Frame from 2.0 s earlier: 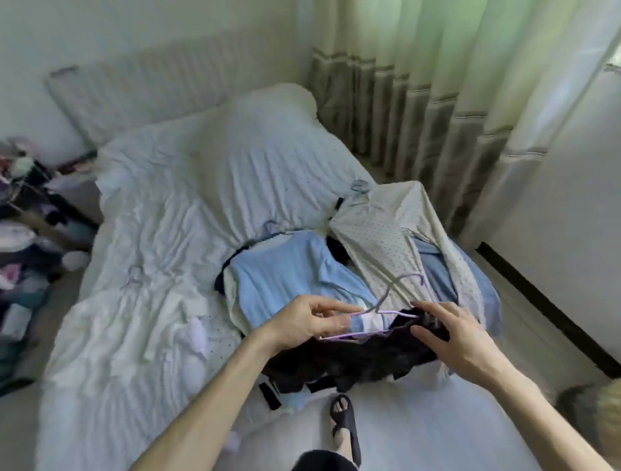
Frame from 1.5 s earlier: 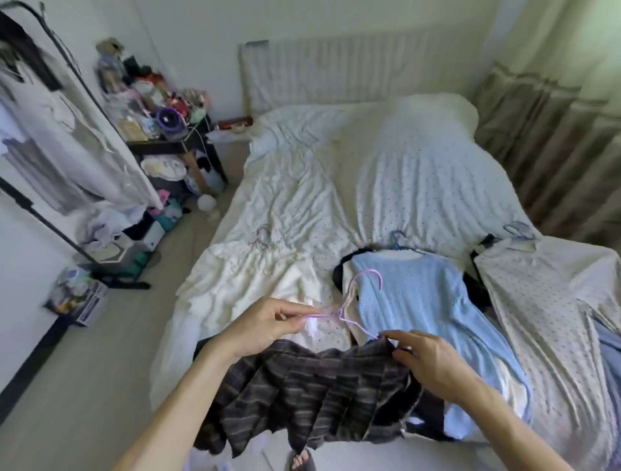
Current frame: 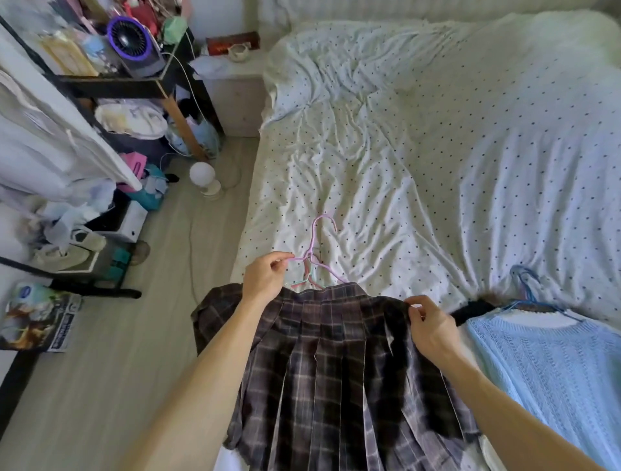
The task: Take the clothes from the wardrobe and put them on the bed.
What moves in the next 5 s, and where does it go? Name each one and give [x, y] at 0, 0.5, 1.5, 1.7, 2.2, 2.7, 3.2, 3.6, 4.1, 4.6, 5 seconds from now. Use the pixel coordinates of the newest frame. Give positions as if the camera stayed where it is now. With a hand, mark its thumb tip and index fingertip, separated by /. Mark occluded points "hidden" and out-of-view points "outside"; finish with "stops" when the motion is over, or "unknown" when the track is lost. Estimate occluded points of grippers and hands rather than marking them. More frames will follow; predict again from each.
brown plaid pleated outfit on hanger: [330, 379] [306, 368] stops
left hand: [286, 260]/[295, 257] [300, 368]/[289, 343] outside outside unknown
right hand: [417, 306]/[406, 301] [371, 393]/[386, 362] outside outside unknown

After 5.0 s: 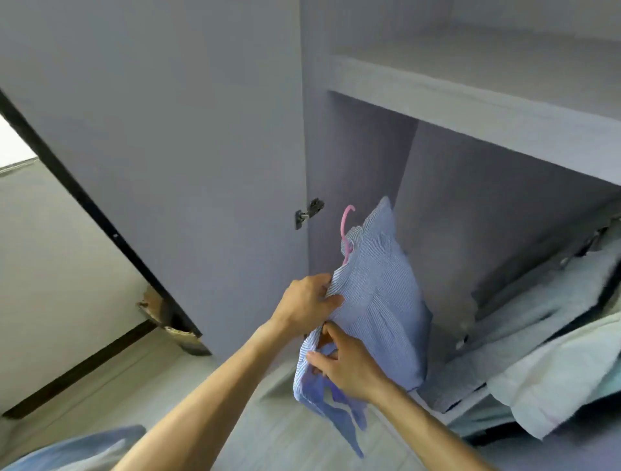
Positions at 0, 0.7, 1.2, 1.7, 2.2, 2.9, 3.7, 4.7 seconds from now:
blue striped shirt on hanger: [374, 311] outside outside hidden hidden outside outside outside
left hand: [338, 297]/[329, 296] outside unknown
right hand: [313, 351]/[318, 344] outside outside outside unknown

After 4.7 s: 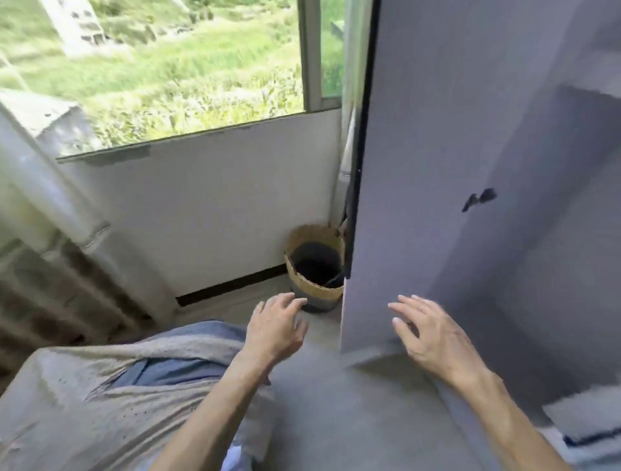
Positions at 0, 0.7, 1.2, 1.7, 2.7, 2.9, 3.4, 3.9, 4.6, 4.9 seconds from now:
grey knit sweater on hanger: hidden outside outside outside outside outside [564, 335] [457, 331] [327, 393] [275, 422]
left hand: [308, 315]/[308, 298] [557, 231]/[581, 211] outside outside outside outside outside [483, 283]/[494, 281] [304, 371]/[299, 358] [206, 465]/[208, 445]
right hand: [395, 320]/[389, 308] outside outside outside outside outside [586, 320]/[601, 303] [504, 318]/[503, 303] [321, 334]/[330, 338] [236, 390]/[239, 391]

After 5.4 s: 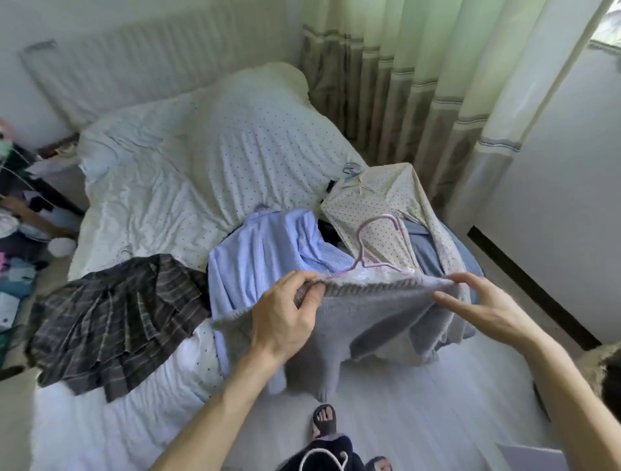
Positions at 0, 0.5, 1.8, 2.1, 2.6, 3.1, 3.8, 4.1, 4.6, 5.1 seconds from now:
grey knit sweater on hanger: [349, 320] [292, 259] [274, 264] stops
left hand: [319, 283]/[321, 279] [236, 189]/[237, 176] [247, 245]/[237, 238] [254, 274]/[244, 264] [232, 303]/[252, 287] [252, 325]/[259, 313] [464, 317]/[483, 305] outside unknown
right hand: [434, 295]/[440, 282] [362, 195]/[361, 209] [296, 236]/[312, 225] [305, 271]/[334, 252] [328, 296]/[320, 259] [321, 301]/[327, 290] [569, 396]/[569, 381] outside unknown

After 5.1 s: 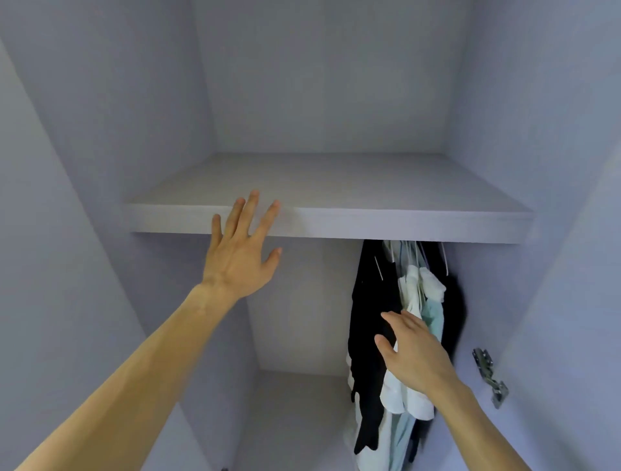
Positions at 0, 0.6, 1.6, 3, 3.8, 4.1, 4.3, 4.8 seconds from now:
black top on hanger: [372, 320] [372, 320] [345, 328] outside hidden hidden hidden hidden
left hand: [278, 247]/[271, 200] [296, 225]/[279, 188] [298, 223]/[279, 189] outside unknown
right hand: [379, 333]/[383, 308] [379, 298]/[382, 278] [350, 276]/[349, 261] outside unknown

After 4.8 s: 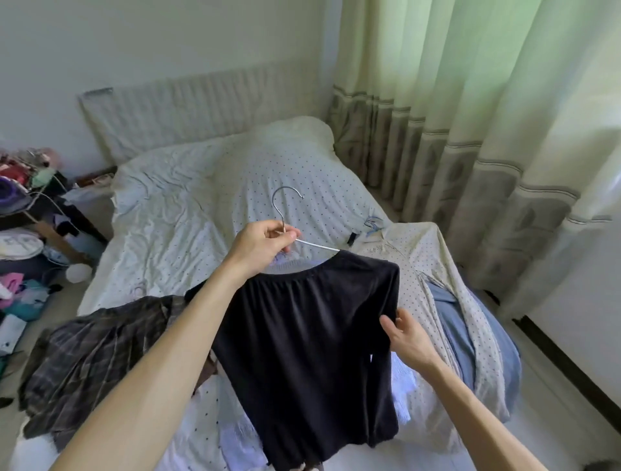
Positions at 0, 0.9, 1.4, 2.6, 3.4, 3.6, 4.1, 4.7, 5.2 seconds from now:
black top on hanger: [306, 350] [273, 275] [280, 293] [324, 305] hidden hidden hidden hidden hidden
left hand: [295, 232]/[300, 236] [274, 235]/[277, 233] [277, 258]/[275, 257] [453, 366]/[468, 358] unknown
right hand: [380, 315]/[383, 323] [315, 288]/[323, 284] [310, 300]/[318, 287] [532, 470]/[537, 452] unknown

